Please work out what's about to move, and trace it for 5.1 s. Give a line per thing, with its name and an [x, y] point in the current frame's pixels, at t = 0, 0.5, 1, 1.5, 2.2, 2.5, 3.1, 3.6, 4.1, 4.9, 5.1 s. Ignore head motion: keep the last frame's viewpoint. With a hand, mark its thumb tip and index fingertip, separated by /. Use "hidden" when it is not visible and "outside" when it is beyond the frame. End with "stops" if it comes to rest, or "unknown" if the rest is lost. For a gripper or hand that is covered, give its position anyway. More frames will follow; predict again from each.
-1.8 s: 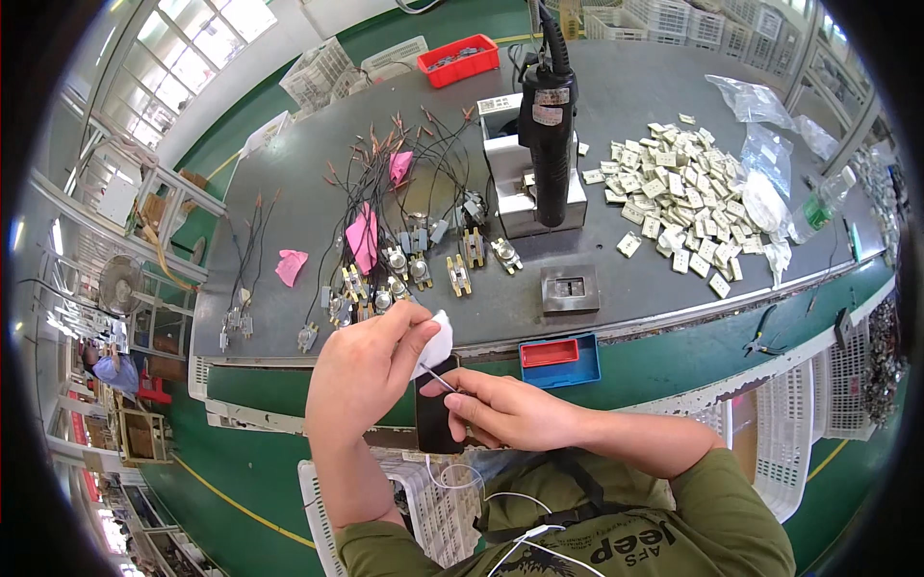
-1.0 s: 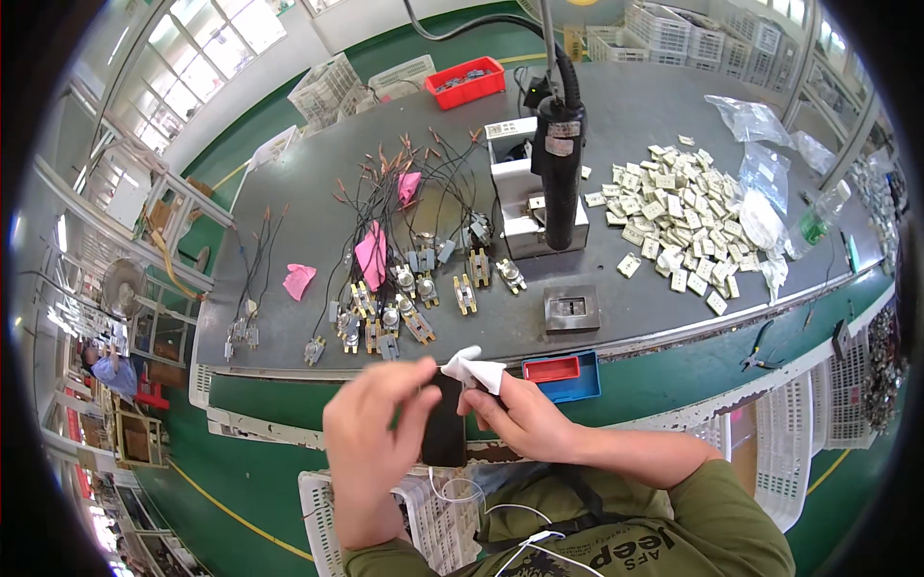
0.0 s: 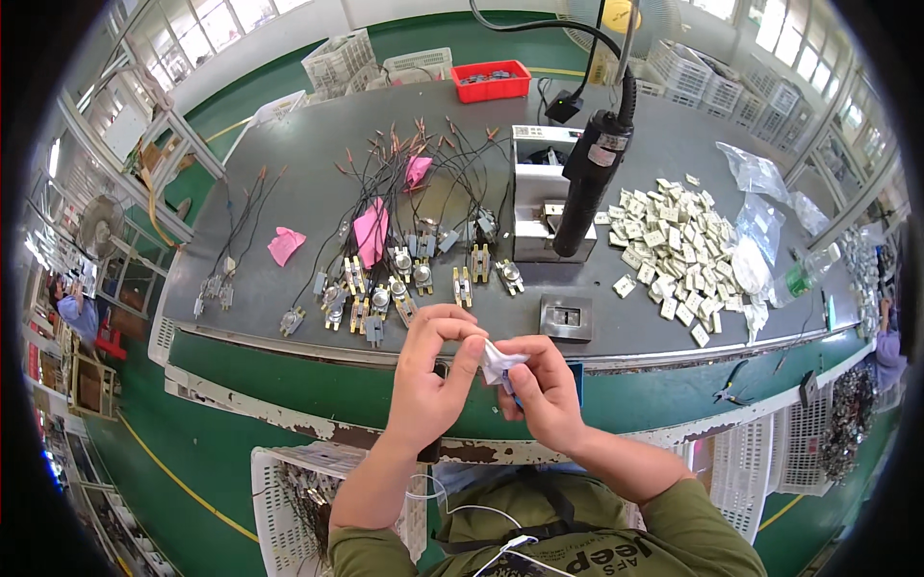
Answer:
white cloth wipe: [498, 362] [501, 361] [507, 364] [549, 372] [559, 366] [554, 373] [550, 370] [508, 420] [499, 422] stops
small blue-handled screwdriver: [508, 387] [523, 389] [545, 377] [579, 382] [596, 371] [577, 369] [578, 363] [556, 408] [546, 413] stops
grey thermostat switch with black wire: [462, 286] [462, 286] [462, 286] [417, 328] [345, 441] [385, 460] [440, 438] [468, 425] [473, 437] stops
left hand: [481, 349]/[470, 334] [492, 394]/[489, 371] [485, 349]/[489, 338] [427, 340]/[411, 338] [349, 438]/[357, 421] [384, 481]/[368, 416] [450, 459]/[368, 392] [475, 453]/[447, 409] [482, 462]/[458, 423] stops
right hand: [511, 375]/[498, 348] [517, 359]/[509, 355] [523, 379]/[516, 368] [560, 381]/[556, 376] [575, 374]/[573, 369] [568, 377]/[568, 369] [565, 370]/[564, 364] [533, 424]/[524, 415] [522, 428]/[512, 416] stops

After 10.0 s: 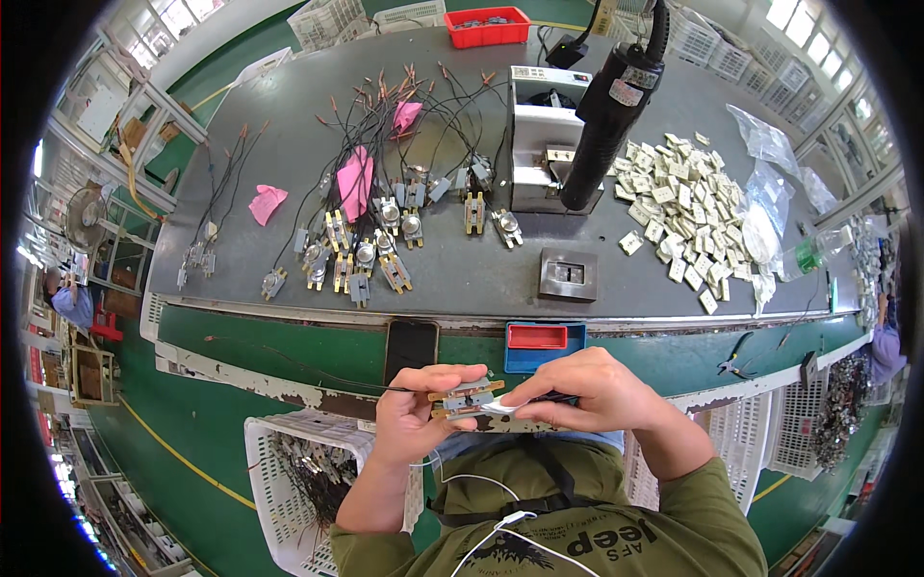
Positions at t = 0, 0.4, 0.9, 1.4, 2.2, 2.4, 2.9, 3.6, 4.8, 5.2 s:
white cloth wipe: [498, 407] [500, 406] [557, 355] [563, 342] [517, 364] [532, 363] [532, 350] [526, 336] [524, 323] [527, 310]
small blue-handled screwdriver: [554, 398] [555, 396] [602, 352] [595, 344] [555, 366] [561, 364] [568, 356] [569, 330] [603, 314] [609, 305]
grey thermostat switch with black wire: [465, 400] [468, 400] [302, 386] hidden hidden hidden hidden hidden hidden hidden
left hand: [477, 434]/[448, 382] [480, 432]/[453, 383] [316, 401]/[274, 378] [264, 467]/[272, 460] [506, 387]/[518, 339] [512, 382]/[529, 343] [507, 353]/[513, 340] [508, 330]/[508, 320] [482, 315]/[481, 310] [477, 294]/[484, 295]
right hand: [527, 418]/[513, 402] [525, 416]/[515, 403] [576, 360]/[570, 353] [576, 346]/[573, 341] [527, 396]/[528, 319] [529, 403]/[535, 304] [546, 385]/[543, 308] [533, 344]/[537, 335] [565, 310]/[566, 311] [579, 299]/[574, 308]

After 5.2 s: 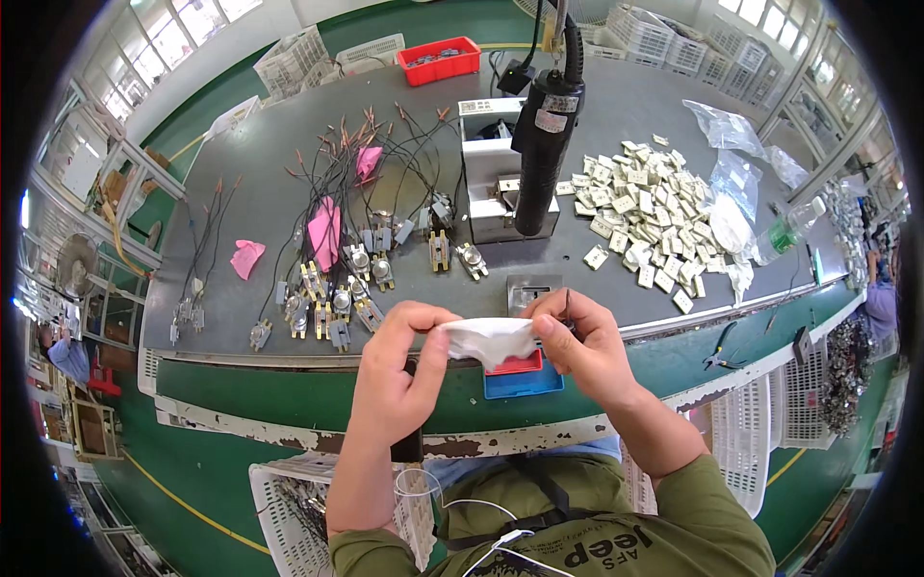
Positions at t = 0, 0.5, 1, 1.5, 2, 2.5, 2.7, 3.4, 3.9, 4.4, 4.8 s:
white cloth wipe: [488, 340] [462, 342] [458, 344] [460, 343] [422, 328] [411, 344] [414, 343] [449, 332] [463, 359] [481, 365] [495, 351]
small blue-handled screwdriver: [569, 326] [512, 342] [545, 326] [526, 331] [509, 335] [447, 383] [447, 382] [467, 386] [480, 388] [499, 389] [515, 378]
left hand: [439, 332]/[447, 331] [449, 339]/[454, 326] [424, 347]/[422, 341] [423, 319]/[419, 310] [412, 329]/[409, 317] [409, 328]/[405, 318] [411, 329]/[408, 320] [456, 435]/[470, 379] [449, 356]/[446, 349] [470, 349]/[457, 334] [491, 398]/[484, 374]
right hand: [537, 325]/[535, 333] [474, 357]/[484, 320] [512, 325]/[509, 332] [525, 312]/[514, 323] [495, 348]/[476, 321] [448, 395]/[417, 382] [447, 392]/[418, 382] [456, 375]/[444, 362] [467, 401]/[466, 386] [492, 379]/[472, 342] [510, 337]/[500, 327]

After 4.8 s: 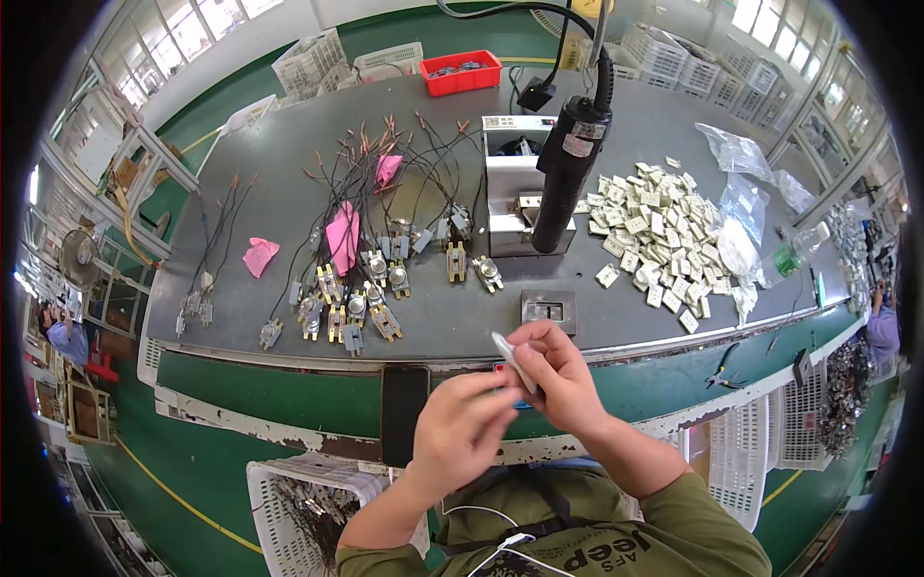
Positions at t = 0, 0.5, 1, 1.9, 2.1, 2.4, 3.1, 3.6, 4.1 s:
white cloth wipe: [513, 361] [511, 362] [539, 362] [479, 292] [484, 288] [507, 300] [546, 377] [542, 372] [536, 375]
small blue-handled screwdriver: [531, 387] [547, 376] [573, 375] [549, 334] [544, 324] [536, 311] [578, 374] [554, 365] [574, 369]
grey thermostat switch with black wire: [456, 263] [456, 263] [434, 286] [393, 330] [355, 421] [262, 503] [322, 499] [364, 454] [413, 430]
thermostat switch with round metal cap: [488, 273] [488, 273] [452, 273] [468, 280] [471, 282] stops
left hand: [505, 406]/[502, 382] [478, 339]/[475, 327] [431, 271]/[438, 278] [411, 329]/[407, 322] [371, 416]/[363, 396] [267, 519]/[266, 483] [312, 495]/[323, 469] [362, 475]/[328, 404] [422, 454]/[350, 384]
right hand: [529, 347]/[518, 338] [522, 380]/[515, 362] [548, 374]/[544, 363] [487, 298]/[483, 289] [494, 294]/[490, 283] [516, 313]/[510, 303] [566, 382]/[562, 368] [554, 372]/[549, 365] [555, 383]/[550, 374]

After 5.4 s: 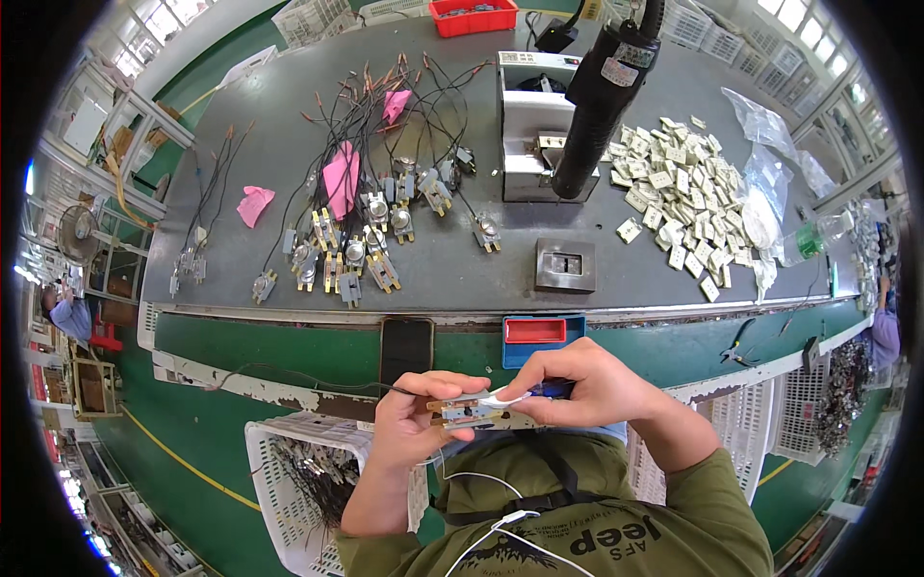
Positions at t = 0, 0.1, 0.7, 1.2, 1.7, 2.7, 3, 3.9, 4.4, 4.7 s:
small blue-handled screwdriver: [550, 389] [551, 384] [551, 384] [552, 384] [553, 381] [554, 381] [569, 380] [550, 393] stops

